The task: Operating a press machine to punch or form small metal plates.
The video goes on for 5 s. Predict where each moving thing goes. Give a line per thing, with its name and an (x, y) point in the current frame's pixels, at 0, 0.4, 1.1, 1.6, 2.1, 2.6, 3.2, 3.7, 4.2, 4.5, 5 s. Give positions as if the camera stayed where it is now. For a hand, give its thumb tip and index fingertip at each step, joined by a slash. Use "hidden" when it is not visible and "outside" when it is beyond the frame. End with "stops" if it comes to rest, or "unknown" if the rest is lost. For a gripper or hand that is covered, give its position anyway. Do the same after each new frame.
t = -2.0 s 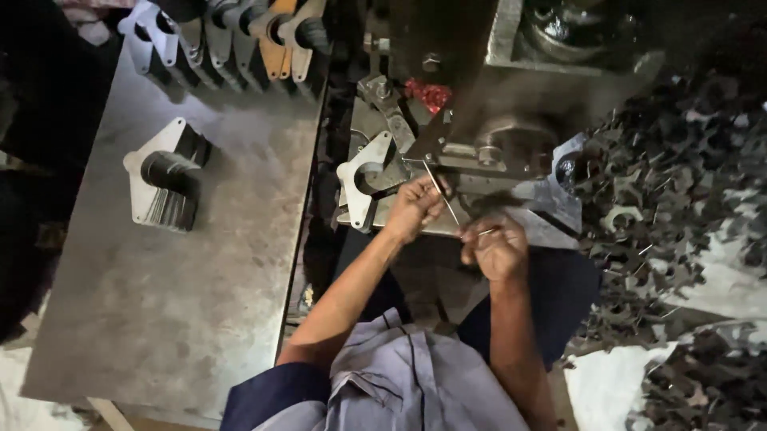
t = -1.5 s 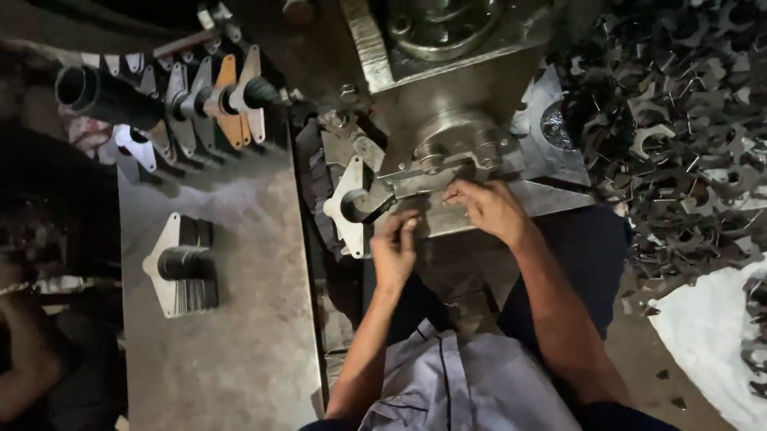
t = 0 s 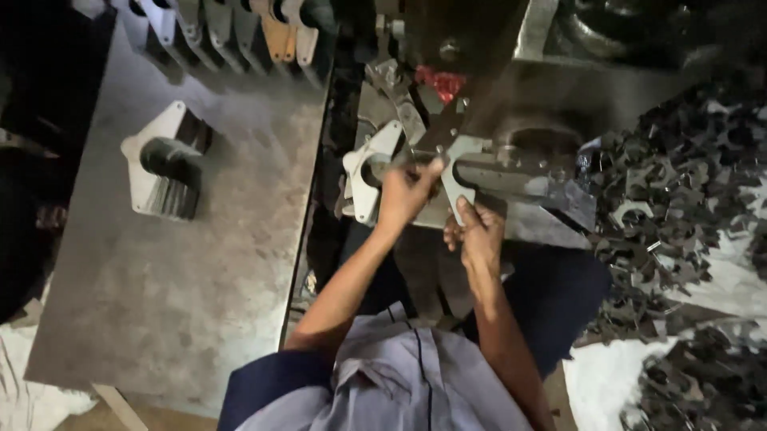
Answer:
light grey notched metal plate: (451, 177) (451, 190) (460, 173) (475, 196) (481, 190) (484, 173) (485, 155) (627, 149) hidden hidden hidden
light grey notched metal plate: (356, 169) (356, 169) (356, 169) (356, 169) (356, 169) (356, 169) (356, 169) (379, 178) (448, 176) (448, 178) (477, 157)
left hand: (437, 166)/(431, 185) (434, 211)/(427, 190) (448, 192)/(457, 184) (446, 203)/(450, 204) (445, 210)/(450, 207) (435, 206)/(440, 204) (368, 144)/(344, 156) (378, 166)/(365, 161) (448, 159)/(440, 176) (445, 187)/(431, 195) (461, 157)/(465, 142)
right hand: (460, 198)/(451, 211) (505, 187)/(456, 199) (505, 193)/(492, 199) (481, 250)/(475, 247) (479, 231)/(468, 219) (504, 189)/(489, 181) (506, 173)/(536, 148) (602, 182)/(593, 177) (468, 197)/(457, 202) (472, 194)/(462, 199) (521, 170)/(502, 157)

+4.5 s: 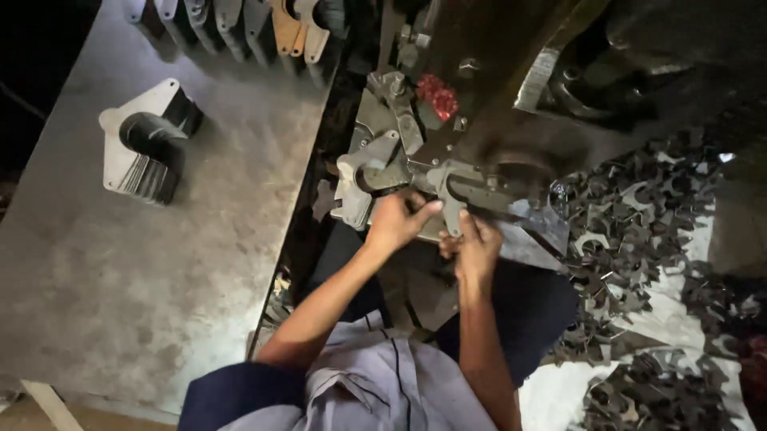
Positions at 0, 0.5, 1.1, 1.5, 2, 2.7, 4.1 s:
light grey notched metal plate: (442, 192) (475, 174) (486, 180) (518, 180) (548, 213) hidden hidden
grey notched metal plate: (350, 170) (350, 170) (350, 170) (350, 170) (386, 192) (456, 188) (504, 187)
left hand: (439, 200)/(422, 206) (457, 172)/(464, 158) (427, 203)/(433, 202) (372, 143)/(345, 140) (385, 170)/(378, 171) (447, 165)/(437, 184) (375, 158)/(351, 139)
right hand: (463, 210)/(451, 214) (514, 192)/(495, 177) (487, 200)/(477, 191) (503, 191)/(517, 174) (541, 199)/(548, 195) (470, 203)/(467, 208) (502, 202)/(492, 190)

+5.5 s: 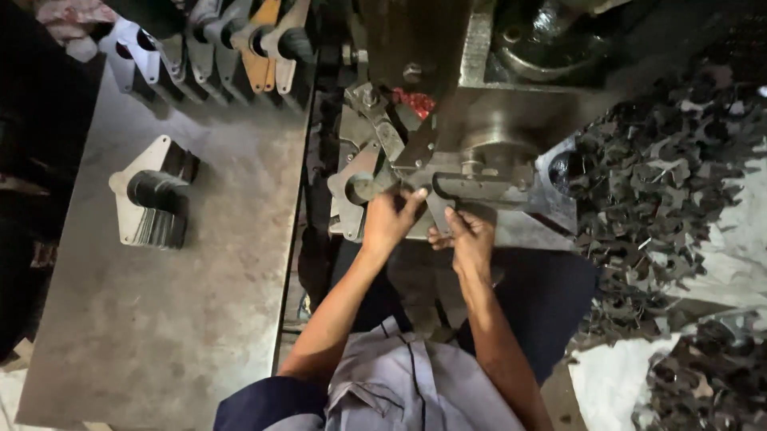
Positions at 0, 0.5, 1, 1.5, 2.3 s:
dark grey notched metal plate: (433, 194) (437, 181) (427, 188) (465, 179) (567, 152)
brownish notched metal plate: (340, 188) (340, 188) (340, 188) (340, 188) (411, 198)
left hand: (421, 189)/(408, 202) (422, 215)/(414, 197) (429, 185)/(433, 180) (354, 183)/(333, 166) (407, 193)/(403, 208)
right hand: (447, 205)/(442, 210) (484, 190)/(451, 207) (479, 209)/(465, 205) (485, 202)/(470, 189) (570, 180)/(563, 177)

